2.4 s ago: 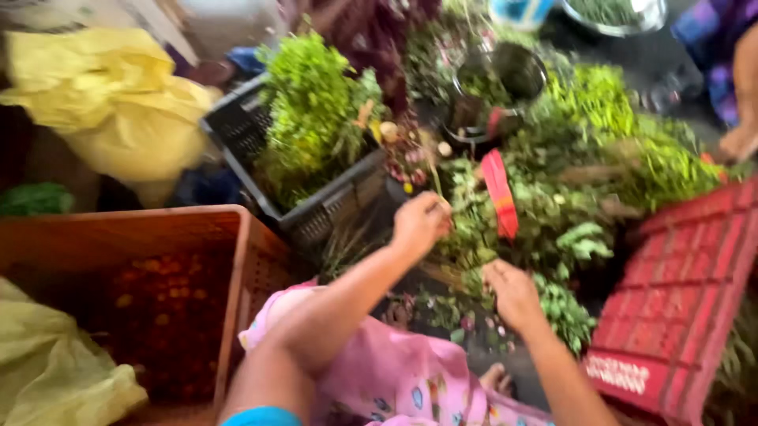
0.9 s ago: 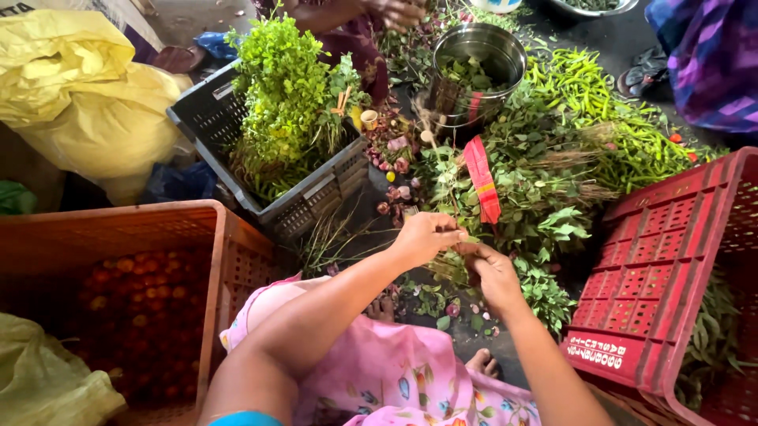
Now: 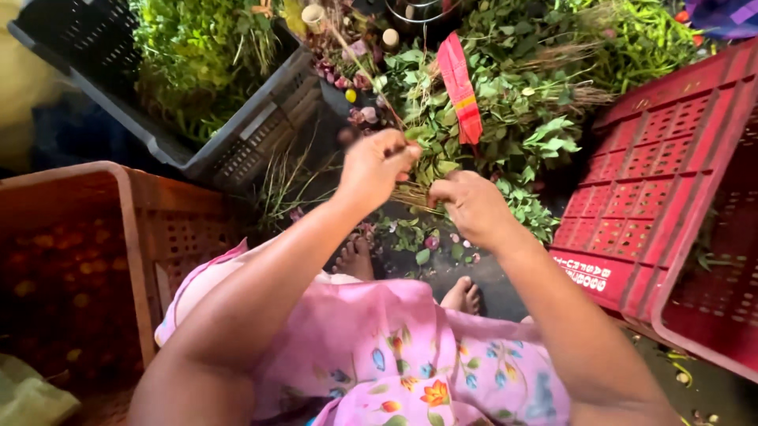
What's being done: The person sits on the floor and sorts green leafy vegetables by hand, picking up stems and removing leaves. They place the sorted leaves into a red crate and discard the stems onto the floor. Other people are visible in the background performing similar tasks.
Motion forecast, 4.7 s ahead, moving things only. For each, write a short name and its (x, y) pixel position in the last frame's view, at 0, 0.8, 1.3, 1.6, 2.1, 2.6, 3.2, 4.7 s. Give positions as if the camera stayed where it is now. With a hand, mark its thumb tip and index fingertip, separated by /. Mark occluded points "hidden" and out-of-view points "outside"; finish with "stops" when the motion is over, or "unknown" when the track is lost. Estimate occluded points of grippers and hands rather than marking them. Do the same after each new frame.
thin leafy stem: (399, 128) (343, 162) hidden hidden hidden hidden hidden hidden
branched leafy stem with pale roots: hidden (453, 209) (614, 158) (552, 178) (427, 167) (454, 172) (461, 183) (425, 147)
left hand: (414, 149)/(413, 150) (316, 160)/(293, 145) (380, 180)/(366, 165) (502, 205)/(514, 168) (433, 156)/(439, 152) (455, 186)/(450, 183) (449, 207)/(455, 191) (427, 152)/(428, 146)
right hand: (447, 202)/(434, 202) (442, 215)/(444, 209) (628, 137)/(633, 138) (563, 179)/(561, 172) (499, 179)/(493, 180) (437, 212)/(436, 194) (449, 213)/(450, 199) (447, 200)/(450, 212)

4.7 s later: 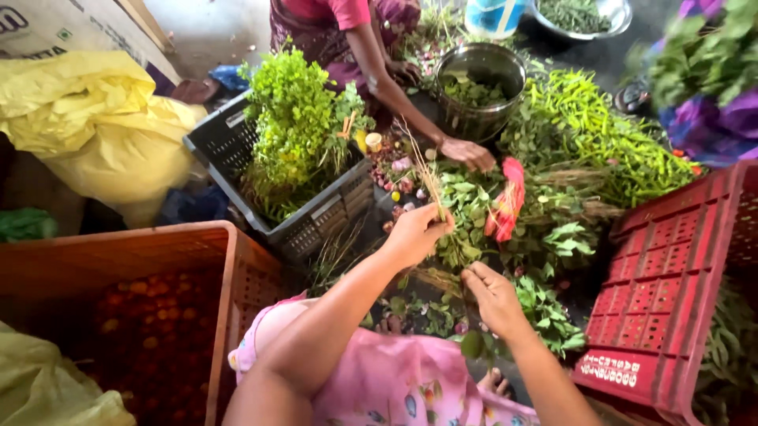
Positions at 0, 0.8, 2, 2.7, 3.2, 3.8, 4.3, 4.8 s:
branched leafy stem with pale roots: (448, 227) (473, 248) (460, 233) (401, 179) (402, 174) (404, 178) (384, 168) (395, 186)
left hand: (449, 231)/(451, 227) (465, 242)/(467, 239) (464, 227)/(463, 223) (395, 172)/(393, 167) (402, 169)/(399, 166) (405, 174)/(402, 171) (375, 163)/(373, 160) (390, 180)/(389, 177)
right hand: (466, 273)/(469, 284) (486, 258)/(477, 258) (433, 299)/(430, 296) (451, 289)/(447, 301) (448, 276)/(443, 279) (406, 301)/(408, 290) (441, 289)/(432, 290) (420, 301)/(416, 283)

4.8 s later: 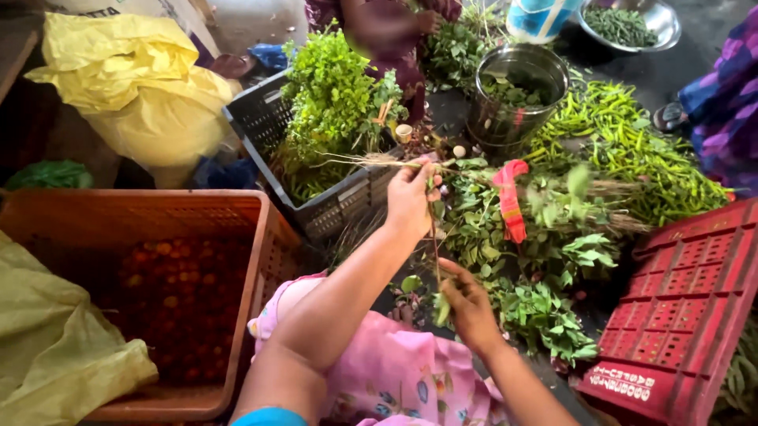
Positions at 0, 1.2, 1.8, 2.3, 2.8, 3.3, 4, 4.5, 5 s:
branched leafy stem with pale roots: (431, 174) (436, 178) (455, 184) (453, 194) (446, 193) (436, 172) (444, 175) (425, 165) (346, 182)
left hand: (428, 168)/(426, 165) (428, 166)/(427, 164) (451, 175)/(450, 171) (461, 191)/(459, 187) (446, 181)/(447, 177) (434, 162)/(434, 159) (441, 165)/(441, 159) (420, 155)/(420, 150) (339, 193)/(336, 188)
right hand: (443, 291)/(440, 273) (510, 266)/(507, 261) (519, 255)/(514, 260) (510, 257)/(528, 233) (467, 315)/(469, 325) (511, 255)/(523, 231) (483, 272)/(481, 272) (510, 267)/(499, 260) (519, 283)/(514, 277)

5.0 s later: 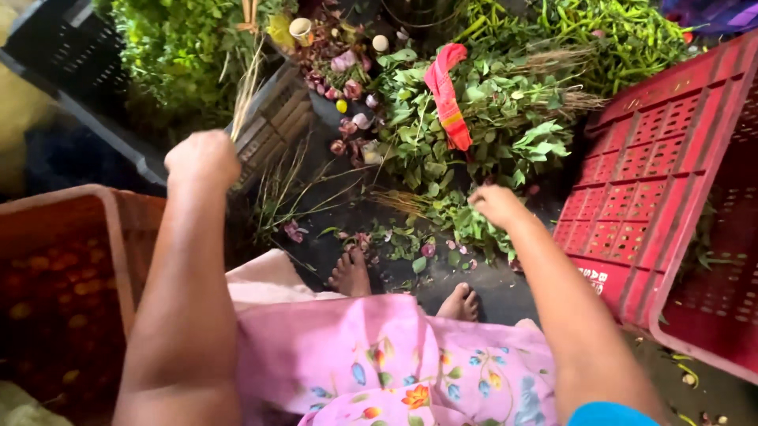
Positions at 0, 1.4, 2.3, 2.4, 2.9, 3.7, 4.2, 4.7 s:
bushy leafy stem with roots: hidden (401, 175) (402, 178) (409, 182) (390, 200) (369, 179) (361, 169) (362, 157)
left hand: (228, 157)/(224, 150) (390, 153)/(403, 151) (403, 151)/(404, 151) (417, 164)/(421, 158) (411, 172)/(418, 169) (372, 143)/(377, 142) (365, 140)/(371, 136) (361, 130)/(366, 121)
right hand: (473, 204)/(467, 197) (476, 242)/(466, 227) (520, 199)/(511, 206) (469, 215)/(484, 225) (486, 214)/(479, 203) (448, 255)/(427, 234) (453, 233)/(470, 229) (442, 230)/(441, 223)

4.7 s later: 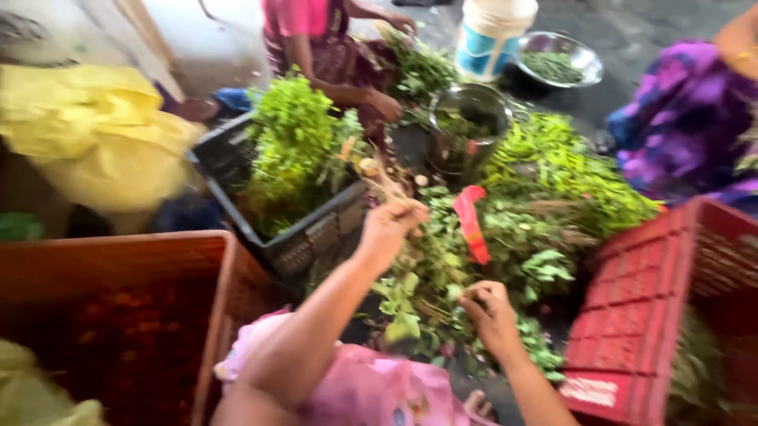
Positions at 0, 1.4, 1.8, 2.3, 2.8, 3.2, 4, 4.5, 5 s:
bushy leafy stem with roots: (416, 232) (454, 268) (442, 264) (445, 266) (425, 244) (439, 249) (412, 213) (418, 222) (402, 219)
handful of plucked green leaves: hidden hidden hidden hidden hidden (454, 334) (474, 318) (460, 333) (466, 343)
left hand: (418, 214)/(422, 209) (455, 255)/(462, 254) (455, 248)/(460, 247) (455, 243)/(460, 244) (429, 218)/(434, 217) (436, 230)/(440, 225) (398, 193)/(402, 188) (416, 205)/(420, 202) (402, 202)/(405, 198)
right hand: (466, 302)/(465, 298) (467, 319)/(469, 331) (422, 373)/(440, 372) (453, 311)/(445, 302) (451, 318)/(454, 323) (448, 313)/(442, 299) (466, 304)/(465, 291) (460, 315)/(451, 317) (462, 330)/(452, 332)

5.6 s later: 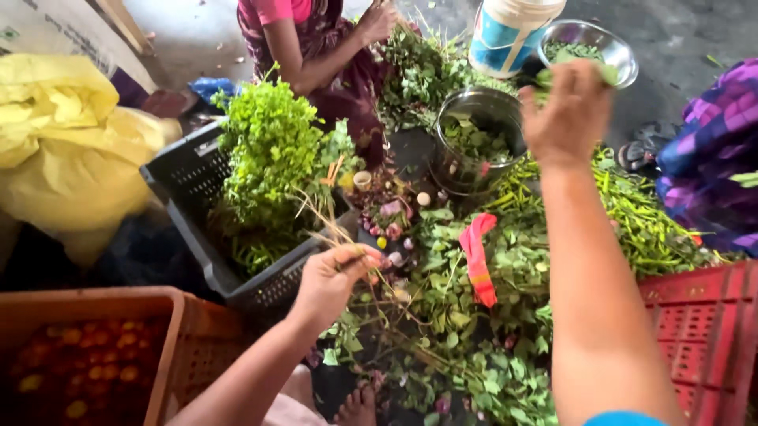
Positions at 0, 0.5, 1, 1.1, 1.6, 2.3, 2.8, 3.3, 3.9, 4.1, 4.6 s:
bushy leafy stem with roots: (378, 278) (394, 267) (400, 293) (396, 285) hidden hidden hidden hidden hidden hidden hidden
long slender leafy stem: hidden hidden hidden hidden (506, 366) (480, 358) (468, 348) (465, 351) (444, 325) (461, 334) (465, 328)
left hand: (373, 261)/(379, 258) (389, 248)/(393, 244) (402, 272)/(404, 267) (393, 271)/(393, 263) (422, 338)/(421, 298) (479, 387)/(481, 378) (473, 377)/(471, 366) (470, 353)/(471, 353) (447, 315)/(448, 308) (467, 338)/(466, 336) (468, 337)/(461, 332)
right hand: (519, 93)/(552, 75) (491, 258)/(489, 257) (390, 336)/(397, 323) (406, 353)/(412, 344) (477, 370)/(470, 351) (446, 385)/(441, 368) (458, 368)/(461, 366) (458, 372)/(463, 362) (454, 367)/(459, 366) (445, 364)/(447, 363) (462, 365)/(464, 358)

